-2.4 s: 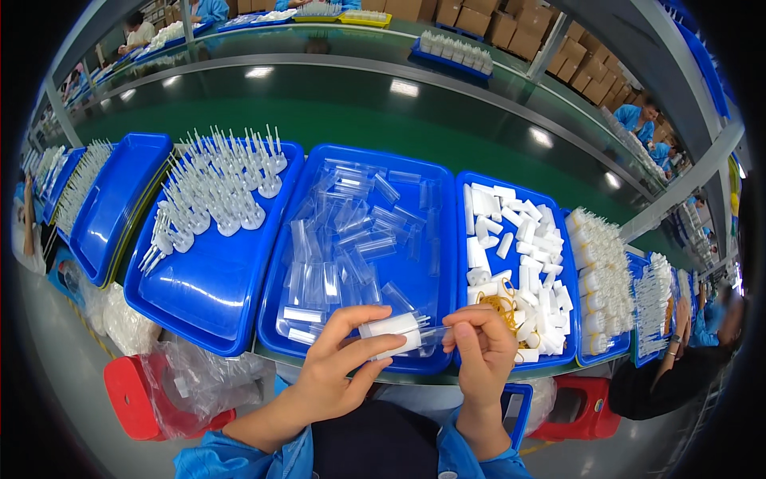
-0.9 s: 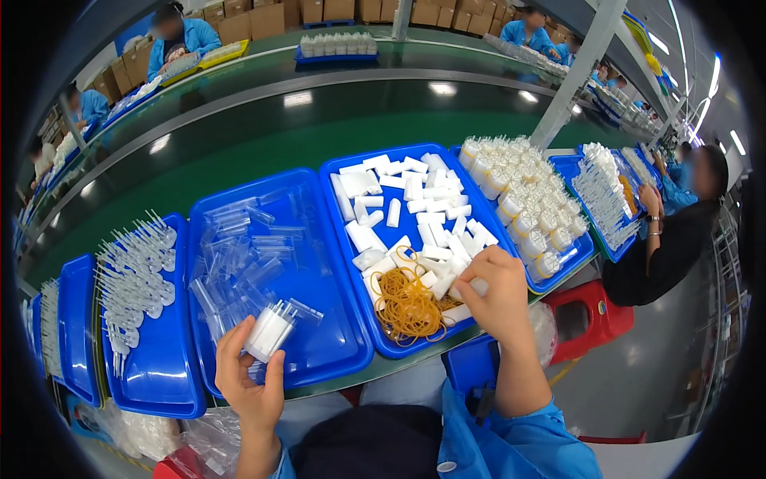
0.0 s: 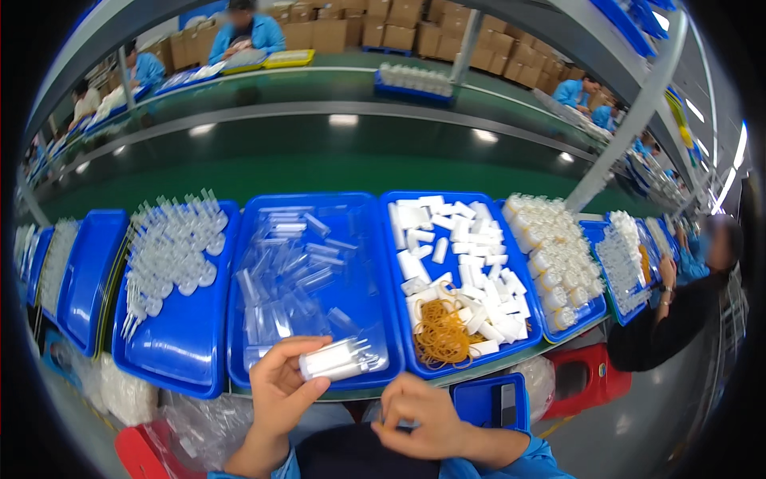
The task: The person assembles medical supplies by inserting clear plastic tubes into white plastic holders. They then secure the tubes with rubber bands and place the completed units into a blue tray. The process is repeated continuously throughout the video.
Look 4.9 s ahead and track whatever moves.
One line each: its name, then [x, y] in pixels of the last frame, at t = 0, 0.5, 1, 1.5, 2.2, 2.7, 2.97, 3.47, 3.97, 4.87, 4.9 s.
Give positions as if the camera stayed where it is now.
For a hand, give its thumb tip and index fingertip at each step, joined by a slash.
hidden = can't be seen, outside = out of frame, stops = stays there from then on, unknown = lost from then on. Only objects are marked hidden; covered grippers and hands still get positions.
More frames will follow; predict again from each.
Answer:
white multi-segment holder assembly: [333, 360] [331, 365] [315, 360] [338, 384] [372, 382] [368, 392] [492, 377] [581, 316] hidden hidden hidden
yellow rubber band: hidden [405, 357] [355, 377] [336, 384] [350, 383] [348, 387] hidden hidden hidden hidden hidden
left hand: [329, 380]/[319, 342] [314, 374]/[323, 345] [273, 366]/[317, 342] [335, 405]/[325, 376] [334, 360]/[372, 351] [335, 376]/[364, 364] [357, 386]/[364, 354] [371, 400]/[374, 374] [366, 405]/[367, 389] [134, 321]/[121, 301] [136, 321]/[122, 298]
right hand: [375, 425]/[396, 427] [397, 385]/[392, 329] [391, 412]/[385, 420] [384, 409]/[362, 352] [326, 402]/[340, 334] [333, 395]/[341, 371] [457, 359]/[481, 341] [591, 305]/[588, 306] [576, 323]/[582, 310] [580, 331]/[589, 319] [583, 332]/[593, 320]

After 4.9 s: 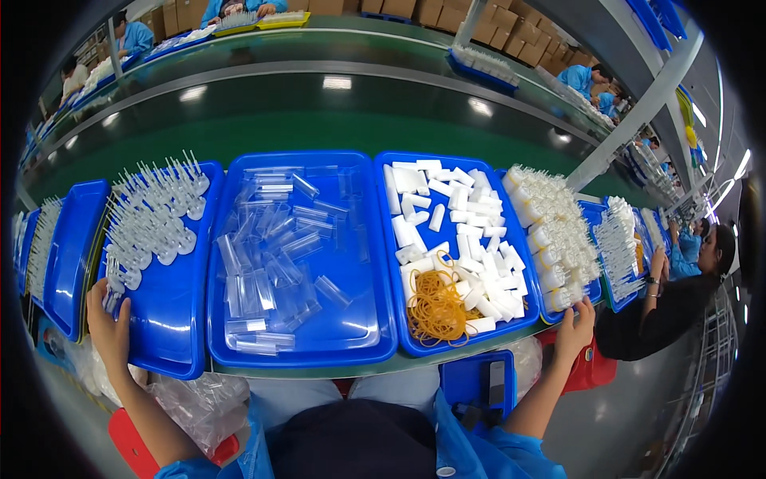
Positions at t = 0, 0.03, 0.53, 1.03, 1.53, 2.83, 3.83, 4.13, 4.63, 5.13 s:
white plastic holder with pins: [113, 297] [113, 297] [88, 309] [312, 340] [327, 340] [363, 356] [341, 330] [353, 324] [376, 326] [356, 326]
white plastic wedge piece: hidden hidden hidden [449, 314] [411, 319] [376, 349] [352, 331] [367, 325] [390, 329] [369, 334]
white plastic wedge piece: hidden hidden hidden hidden hidden hidden hidden [466, 227] [442, 294] [414, 304]
left hand: [114, 300]/[101, 280] [117, 299]/[102, 276] [81, 307]/[73, 296] [308, 363]/[293, 315] [324, 365]/[311, 323] [359, 381]/[357, 343] [339, 356]/[321, 316] [351, 352]/[334, 312] [362, 349]/[359, 322] [346, 348]/[341, 323]
right hand: [573, 313]/[583, 301] [577, 314]/[587, 303] [487, 293]/[497, 277] [440, 320]/[456, 313] [420, 334]/[427, 324] [389, 362]/[388, 354] [451, 261]/[456, 248] [471, 231]/[469, 220] [457, 296]/[455, 285] [428, 309]/[422, 286]

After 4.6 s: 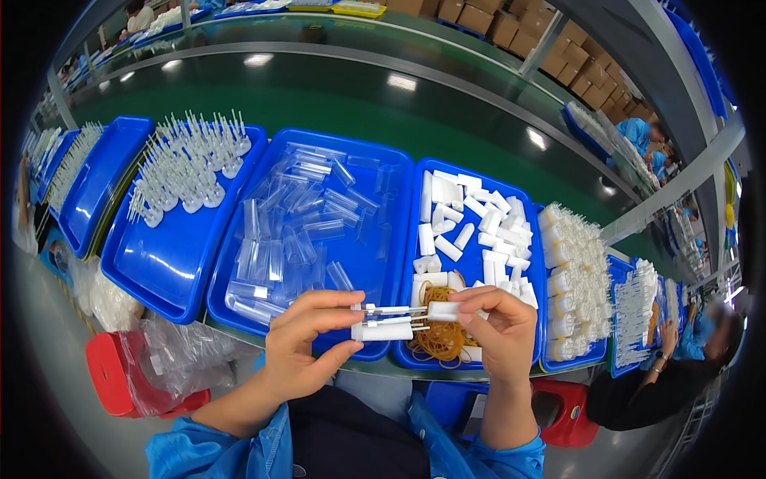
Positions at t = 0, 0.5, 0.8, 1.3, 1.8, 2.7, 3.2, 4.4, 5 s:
white plastic holder with pins: [373, 325] [353, 319] [342, 314] [355, 329] [341, 321] stops
white plastic wedge piece: [385, 332] [363, 330] [354, 324] [363, 341] hidden hidden hidden hidden hidden
white plastic wedge piece: [446, 311] [417, 314] [418, 314] [367, 323] [351, 316] hidden hidden hidden hidden
white plastic wedge piece: [448, 248] [448, 248] [448, 248] [448, 248] [444, 246] [408, 305] [396, 316] [354, 312] hidden
left hand: [354, 343]/[357, 316] [338, 338]/[339, 312] [329, 334]/[330, 306] [343, 350]/[348, 317] [324, 341]/[323, 308] [327, 337]/[323, 289] [330, 339]/[330, 291] [326, 340]/[330, 308] [328, 341]/[327, 297]
right hand: [461, 317]/[462, 305] [429, 323]/[429, 298] [430, 322]/[428, 299] [381, 341]/[379, 324] [457, 256]/[461, 245] [422, 309]/[419, 305] [410, 322]/[410, 314] [455, 263]/[457, 256] [436, 297]/[443, 294]

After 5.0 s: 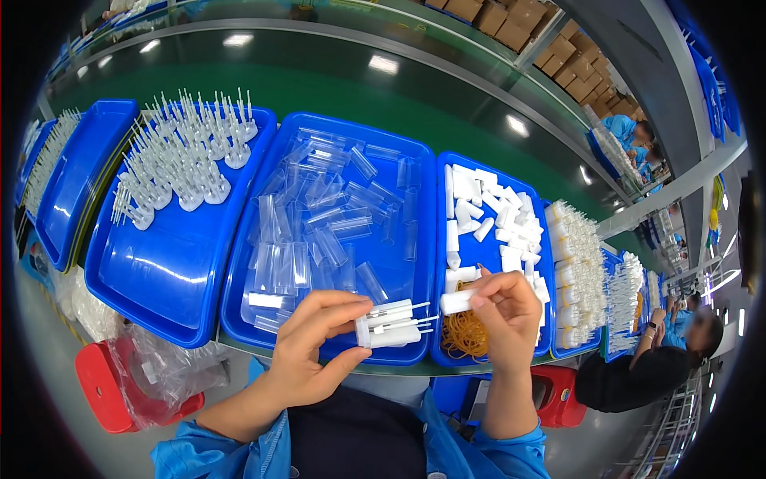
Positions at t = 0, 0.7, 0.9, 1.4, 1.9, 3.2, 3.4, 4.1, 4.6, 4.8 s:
white plastic wedge piece: [458, 302] [429, 324] [413, 329] hidden hidden hidden hidden hidden hidden hidden
white plastic wedge piece: [483, 229] [483, 229] [483, 229] [483, 229] [487, 248] [436, 337] [435, 338] [434, 325] [396, 332] [392, 331]
right hand: [473, 297]/[480, 294] [446, 331]/[444, 312] [434, 340]/[433, 323] [502, 245]/[496, 233] [488, 257]/[491, 245] [447, 332]/[448, 327] [446, 331]/[445, 324] [445, 318]/[447, 308] [402, 337]/[411, 330] [395, 345]/[402, 330]

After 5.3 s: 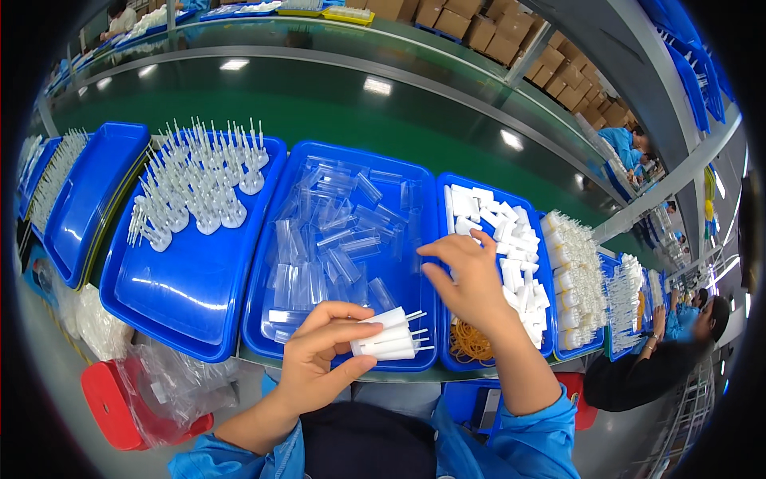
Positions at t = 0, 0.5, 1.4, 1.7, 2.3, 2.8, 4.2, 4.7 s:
white plastic holder with pins: [382, 335] [362, 333] [377, 340] [378, 340] [382, 342] [383, 346] [392, 341] [386, 335]
clear plastic tube: hidden [433, 287] [455, 331] [444, 346] [442, 350] [438, 349] [434, 326] [393, 331]
left hand: [375, 362]/[378, 327] [351, 357]/[355, 326] [367, 364]/[373, 333] [369, 361]/[376, 330] [374, 363]/[381, 334] [379, 370]/[396, 347] [382, 371]/[386, 333] [377, 360]/[374, 326]
right hand: [426, 269]/[427, 259] [443, 303]/[440, 283] [467, 336]/[465, 324] [451, 351]/[451, 329] [445, 357]/[448, 335] [447, 352]/[450, 334] [424, 340]/[447, 299] [361, 357]/[411, 306]

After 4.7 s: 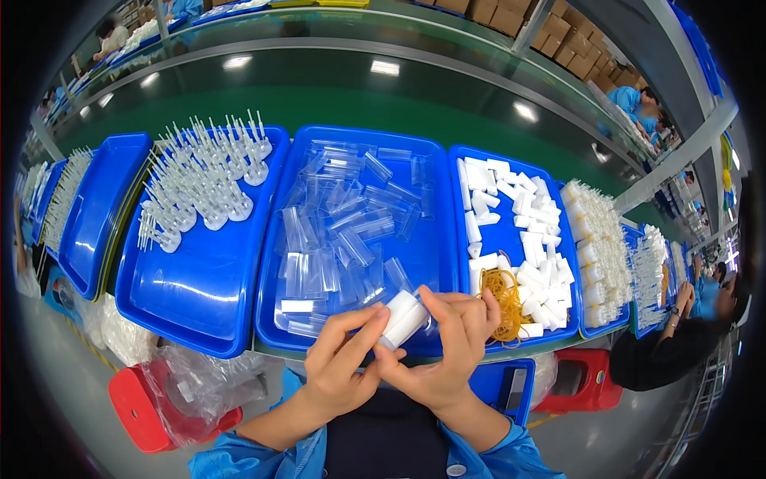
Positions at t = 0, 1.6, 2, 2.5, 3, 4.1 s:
white plastic holder with pins: [401, 320] [383, 329] [385, 329] [389, 328] [387, 327] [386, 314]
clear plastic tube: [397, 275] [449, 318] [442, 324] [440, 326] [431, 320] [393, 311]
left hand: [394, 346]/[388, 311] [376, 355]/[379, 320] [378, 356]/[381, 317] [382, 356]/[385, 324] [379, 355]/[390, 326] [384, 337]/[378, 302]
right hand: [376, 345]/[425, 288] [477, 306]/[471, 296] [466, 313]/[461, 304] [463, 318]/[460, 312] [451, 311]/[454, 299] [364, 338]/[410, 289]

